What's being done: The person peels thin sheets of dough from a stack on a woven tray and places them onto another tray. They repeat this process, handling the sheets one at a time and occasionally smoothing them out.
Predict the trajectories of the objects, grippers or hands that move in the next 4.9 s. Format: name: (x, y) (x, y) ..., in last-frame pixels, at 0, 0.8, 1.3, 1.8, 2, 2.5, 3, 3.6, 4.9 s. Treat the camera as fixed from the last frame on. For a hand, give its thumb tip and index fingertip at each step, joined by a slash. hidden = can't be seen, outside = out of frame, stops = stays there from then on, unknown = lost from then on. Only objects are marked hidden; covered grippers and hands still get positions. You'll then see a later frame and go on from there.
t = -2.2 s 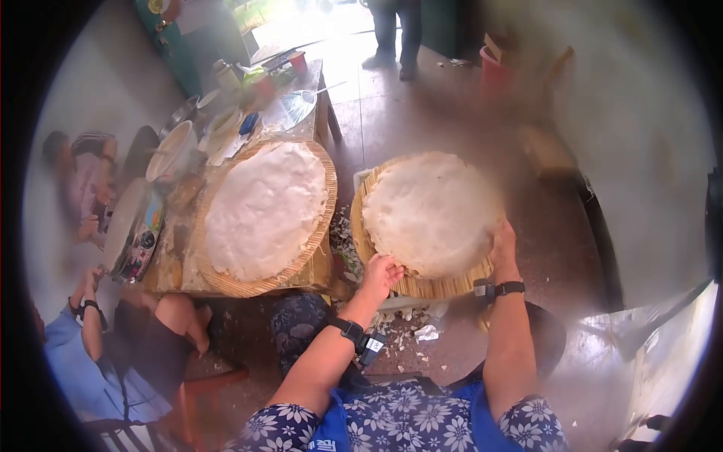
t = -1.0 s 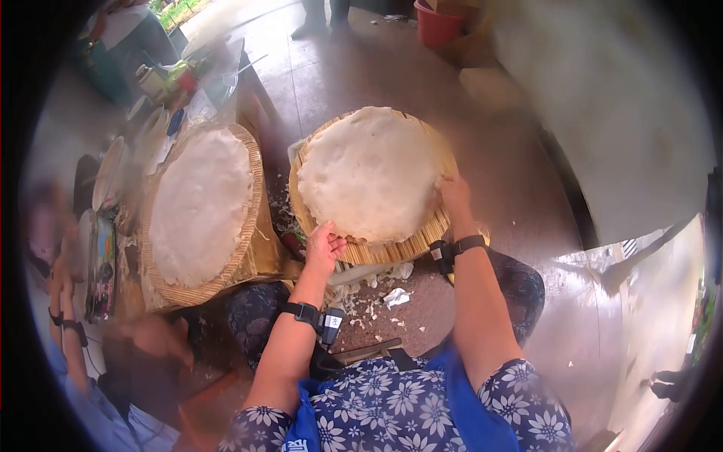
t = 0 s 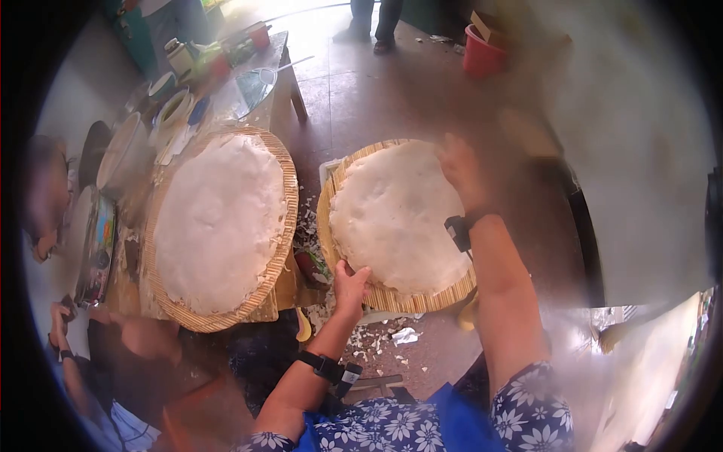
thin round dough sheet: (219, 223) (219, 223) (219, 223) (219, 223) (219, 223) (213, 222) (210, 219) (256, 197) (420, 209)
left hand: (366, 268)/(349, 260) (372, 269)/(353, 260) (338, 297)/(328, 269) (163, 306)/(159, 294) (160, 299)/(159, 288) (167, 298)/(162, 288) (167, 300)/(163, 288) (227, 338)/(237, 333) (205, 277)/(225, 257)
right hand: (438, 149)/(447, 138) (423, 173)/(429, 167) (360, 253)/(359, 242) (261, 279)/(264, 258) (261, 270)/(267, 250) (252, 256)/(253, 253) (233, 232)/(242, 239) (296, 186)/(299, 177) (475, 245)/(476, 234)

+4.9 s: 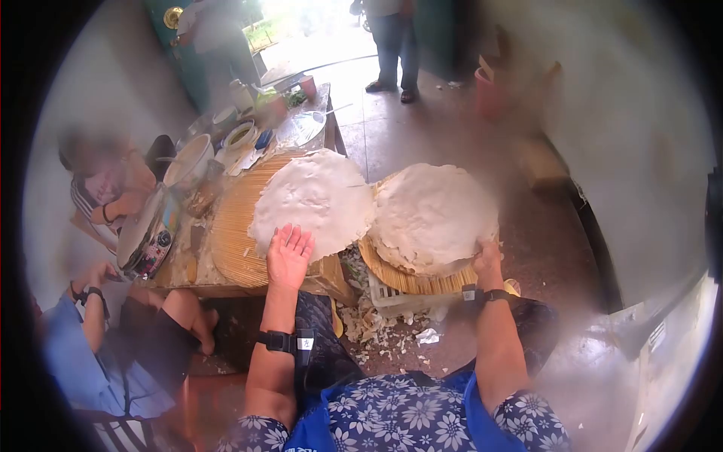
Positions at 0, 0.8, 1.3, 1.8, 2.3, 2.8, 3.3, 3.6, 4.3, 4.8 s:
thin round dough sheet: (312, 205) (312, 205) (312, 205) (312, 205) (313, 205) (404, 207) (428, 221) stops
left hand: (277, 229)/(290, 225) (351, 273)/(359, 266) (357, 277)/(364, 269) (339, 277)/(346, 271) (322, 280)/(332, 274) (363, 254)/(372, 252) (394, 254)/(393, 254) (395, 253)/(394, 254) (368, 252)/(360, 247) (358, 245)/(355, 242)
right hand: (477, 236)/(478, 229) (475, 250)/(476, 249) (474, 252)/(475, 253) (442, 235)/(440, 232) (360, 206)/(367, 199) (467, 198)/(470, 184) (480, 232)/(483, 224) (480, 232)/(483, 225) (477, 210)/(484, 203) (478, 229)/(482, 218)

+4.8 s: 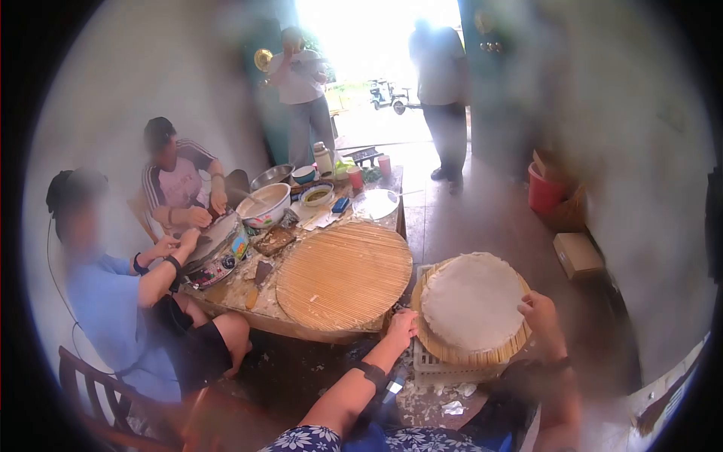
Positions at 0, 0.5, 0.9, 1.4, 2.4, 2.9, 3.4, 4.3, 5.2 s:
left hand: (416, 313)/(413, 310) (427, 324)/(423, 324) (432, 321)/(433, 319) (432, 322)/(431, 321) (447, 331)/(443, 333) (451, 329)/(444, 331) (450, 330)/(441, 332) (435, 327)/(437, 322) (388, 315)/(377, 289)
right hand: (519, 308)/(523, 299) (493, 314)/(496, 307) (518, 308)/(520, 301) (533, 295)/(535, 291) (485, 263)/(490, 258) (484, 259)/(493, 253) (511, 265)/(518, 262) (504, 289)/(508, 278) (466, 325)/(469, 317)

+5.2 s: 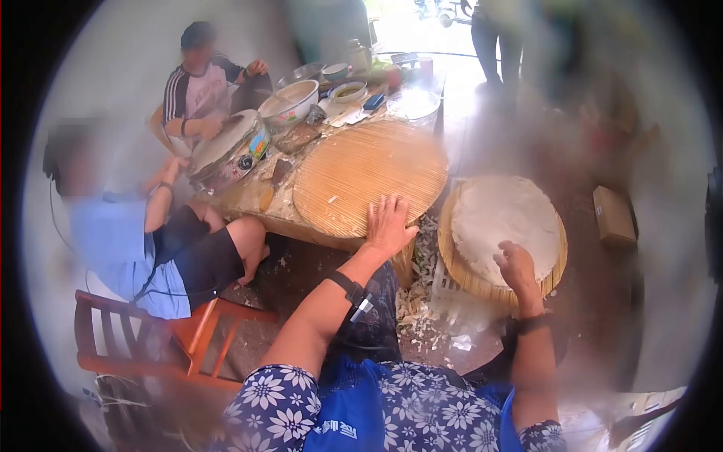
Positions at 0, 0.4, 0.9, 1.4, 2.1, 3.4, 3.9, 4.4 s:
right hand: (498, 257)/(502, 248) (491, 260)/(496, 252) (487, 260)/(492, 254) (468, 260)/(472, 255) (469, 272)/(471, 269) (491, 281)/(495, 275) (485, 292)/(490, 286) (479, 289)/(483, 283)

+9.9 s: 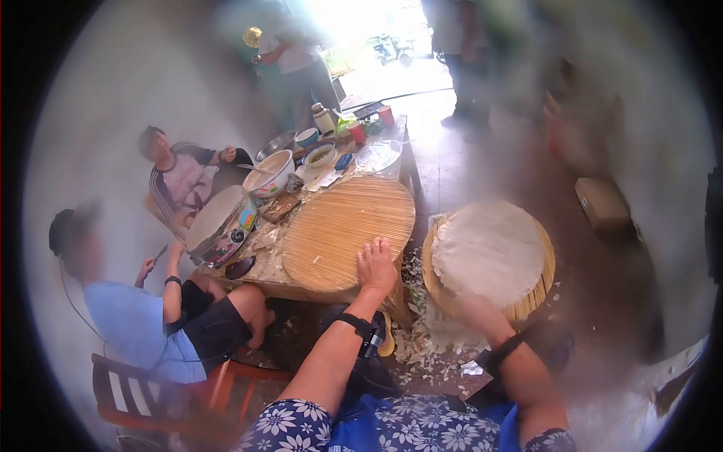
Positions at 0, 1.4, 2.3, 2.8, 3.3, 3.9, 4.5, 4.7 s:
right hand: (458, 313)/(460, 310) (451, 312)/(457, 313) (449, 310)/(449, 311) (431, 327)/(436, 321) (440, 327)/(444, 323) (459, 328)/(464, 322) stops

